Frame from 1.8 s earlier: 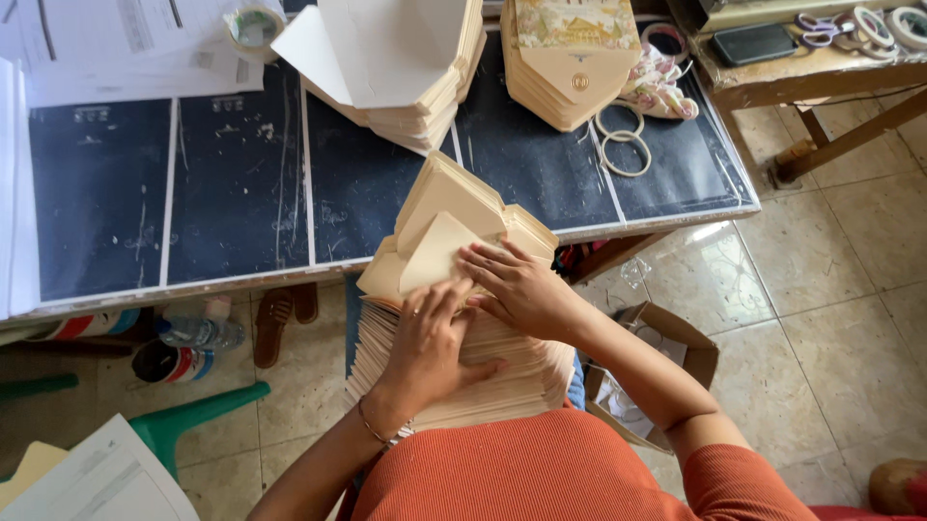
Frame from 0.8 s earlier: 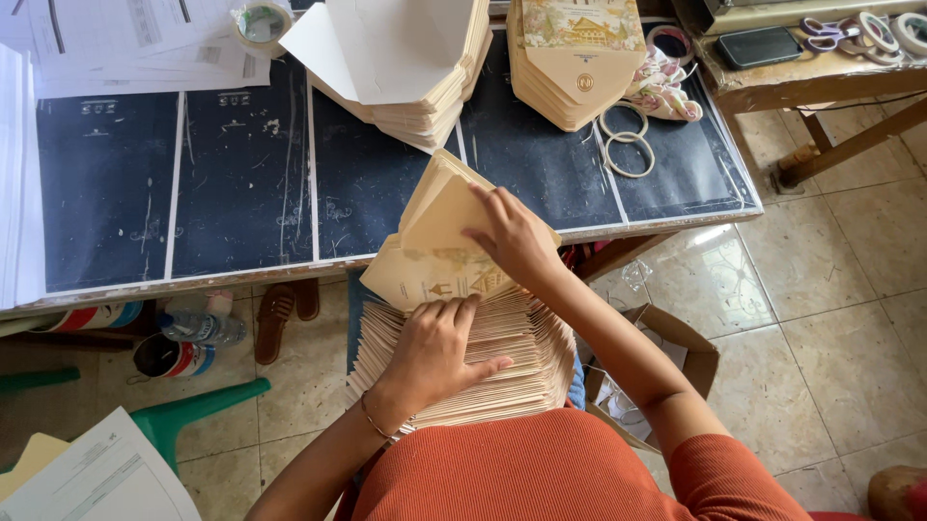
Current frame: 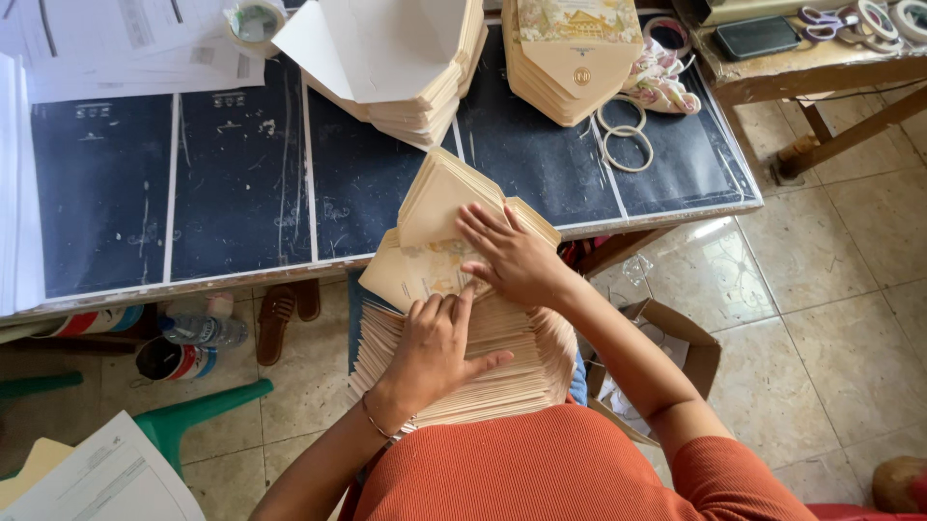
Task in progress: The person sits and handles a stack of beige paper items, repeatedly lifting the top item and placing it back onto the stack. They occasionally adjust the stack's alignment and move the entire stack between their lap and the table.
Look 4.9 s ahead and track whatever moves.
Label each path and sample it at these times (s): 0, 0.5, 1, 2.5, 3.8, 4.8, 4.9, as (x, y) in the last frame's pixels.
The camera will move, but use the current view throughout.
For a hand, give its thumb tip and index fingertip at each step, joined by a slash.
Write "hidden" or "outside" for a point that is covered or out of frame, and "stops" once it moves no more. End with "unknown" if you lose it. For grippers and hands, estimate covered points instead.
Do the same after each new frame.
right hand: (459, 271)/(451, 222) (480, 252)/(486, 251) (477, 206)/(487, 220) (476, 213)/(480, 184) (484, 209)/(478, 183) (471, 246)/(470, 227) (478, 228)/(484, 201)

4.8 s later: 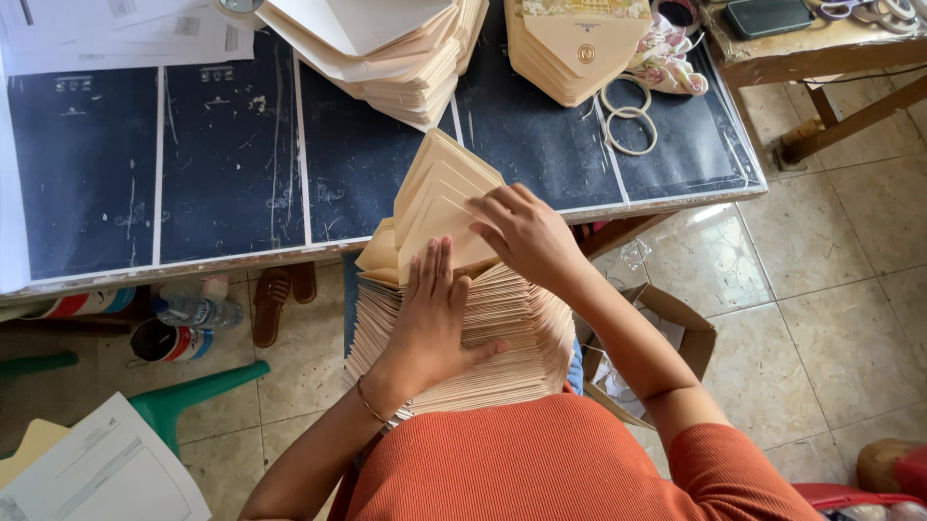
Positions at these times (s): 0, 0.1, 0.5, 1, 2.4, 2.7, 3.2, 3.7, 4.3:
right hand: (467, 228)/(467, 208) (475, 210)/(481, 181) (469, 180)/(475, 142) (467, 188)/(477, 168) (472, 298)/(471, 271) (466, 225)/(462, 200) (467, 193)/(473, 155) (453, 267)/(444, 219) (469, 215)/(461, 186)

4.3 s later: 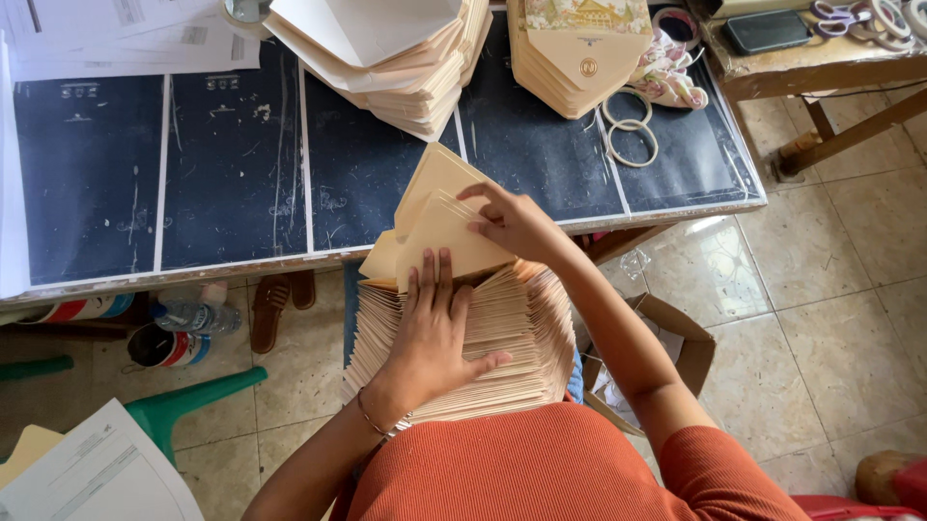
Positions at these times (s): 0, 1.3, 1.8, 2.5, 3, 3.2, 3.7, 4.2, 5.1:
stack of folded beige envelopes: (459, 316) (460, 320) (468, 327) (464, 319) (467, 286) (466, 286) (461, 318) (468, 254) (464, 170)
left hand: (511, 365)/(466, 289) (513, 365)/(484, 271) (513, 373)/(477, 283) (477, 434)/(499, 315) (463, 359)/(487, 266) (469, 294)/(448, 187) (475, 368)/(465, 284) (468, 266)/(452, 215) (460, 235)/(474, 103)
right hand: (472, 227)/(465, 198) (456, 230)/(447, 193) (490, 226)/(492, 181) (464, 223)/(464, 210) (459, 213)/(453, 200) (452, 226)/(455, 194) (487, 312)/(482, 299) (479, 263)/(494, 212) (504, 239)/(488, 104)

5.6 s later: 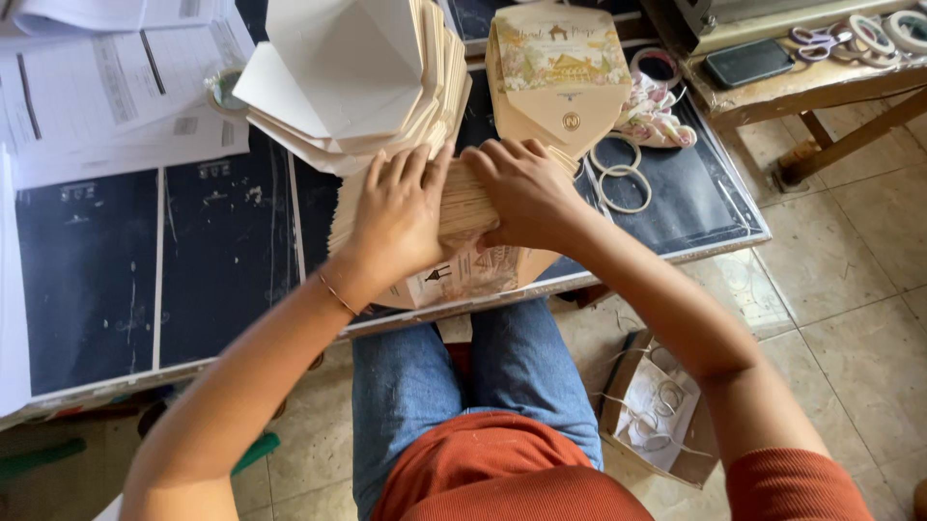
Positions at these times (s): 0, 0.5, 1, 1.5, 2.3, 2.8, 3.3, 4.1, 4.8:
stack of folded beige envelopes: (452, 224) (453, 228) (445, 226) (443, 236) (440, 228) (444, 226) (441, 218) (452, 210) (460, 198)
left hand: (457, 257)/(449, 144) (459, 299)/(437, 163) (446, 242)/(433, 172) (395, 284)/(416, 172) (401, 301)/(349, 141) (409, 266)/(366, 167) (417, 281)/(343, 151) (421, 253)/(368, 165) (424, 250)/(359, 151)
right hand: (484, 255)/(462, 155) (467, 265)/(454, 163) (490, 252)/(503, 154) (469, 254)/(480, 167) (493, 258)/(517, 173) (496, 242)/(521, 178) (497, 250)/(523, 119) (512, 238)/(527, 169) (601, 190)/outside

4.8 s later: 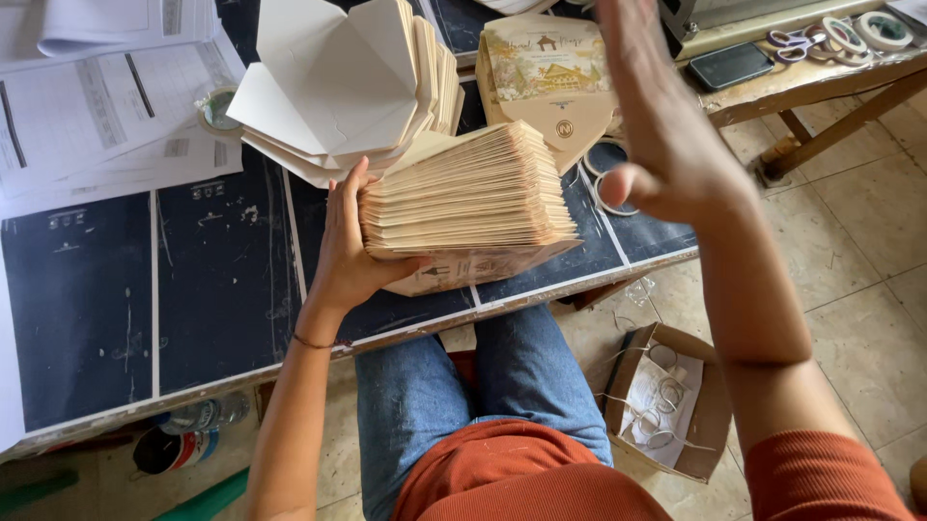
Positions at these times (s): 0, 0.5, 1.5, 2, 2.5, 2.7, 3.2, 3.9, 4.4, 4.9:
stack of folded beige envelopes: (466, 205) (458, 201) (464, 208) (447, 223) (639, 45) outside (571, 31) (566, 51) (565, 63) (565, 63)
pink floral cloth: (643, 117) (643, 117) (643, 117) (643, 117) (643, 117) (643, 117) (643, 117) (643, 117) (656, 95) (685, 70)
left hand: (432, 259)/(364, 162) (431, 254)/(355, 145) (434, 243)/(359, 146) (426, 292)/(258, 252) (547, 18)/outside outside (533, 21)/(507, 55) (556, 75)/(498, 48) (414, 206)/(402, 176) (366, 197)/(352, 166)
right hand: (617, 195)/outside (411, 273)/(386, 162) (473, 242)/(455, 168) (506, 261)/(526, 181) (737, 1)/outside outside (607, 10)/(618, 36) (532, 45)/(535, 18) (656, 92)/(651, 55) (704, 71)/(712, 37)

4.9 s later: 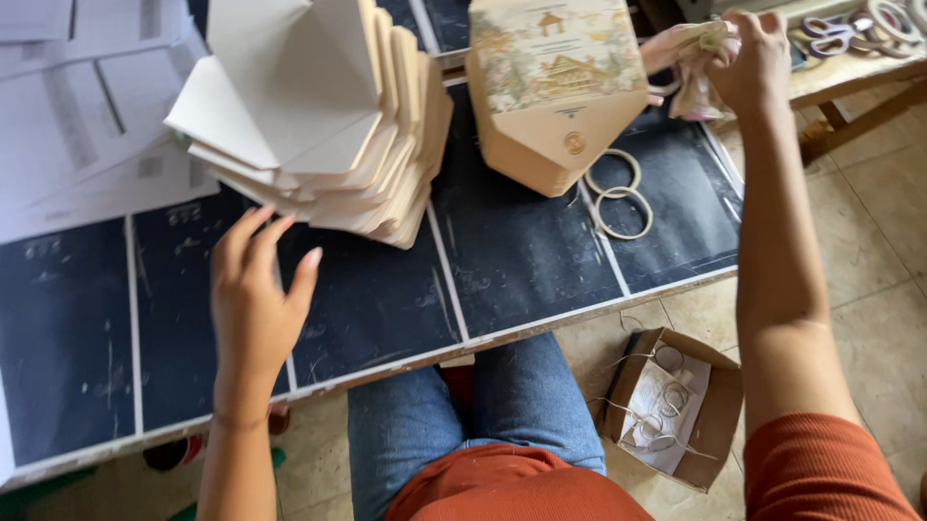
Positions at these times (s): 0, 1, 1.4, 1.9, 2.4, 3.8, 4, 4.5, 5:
stack of unfolded beige envelopes: (297, 98) (287, 128) (352, 212) (380, 273) (434, 229) (459, 394) (452, 378) (439, 394) (431, 404)
pink floral cloth: (692, 61) (672, 80) stops
left hand: (311, 251)/(291, 218) (353, 223)/(354, 189) (399, 298)/(374, 241) (281, 254)/(262, 222) (379, 291)/(324, 221) (437, 429)/(405, 402) (430, 399)/(399, 361) (430, 394)/(361, 331) (455, 473)/(456, 484)
right hand: (716, 57)/(727, 14) (541, 250)/(543, 227) (428, 227)/(441, 211) (488, 236)/(512, 150) (483, 197)/(505, 166) (531, 417)/(534, 396) (528, 418)/(536, 411) (459, 400)/(435, 340) (462, 382)/(443, 367)

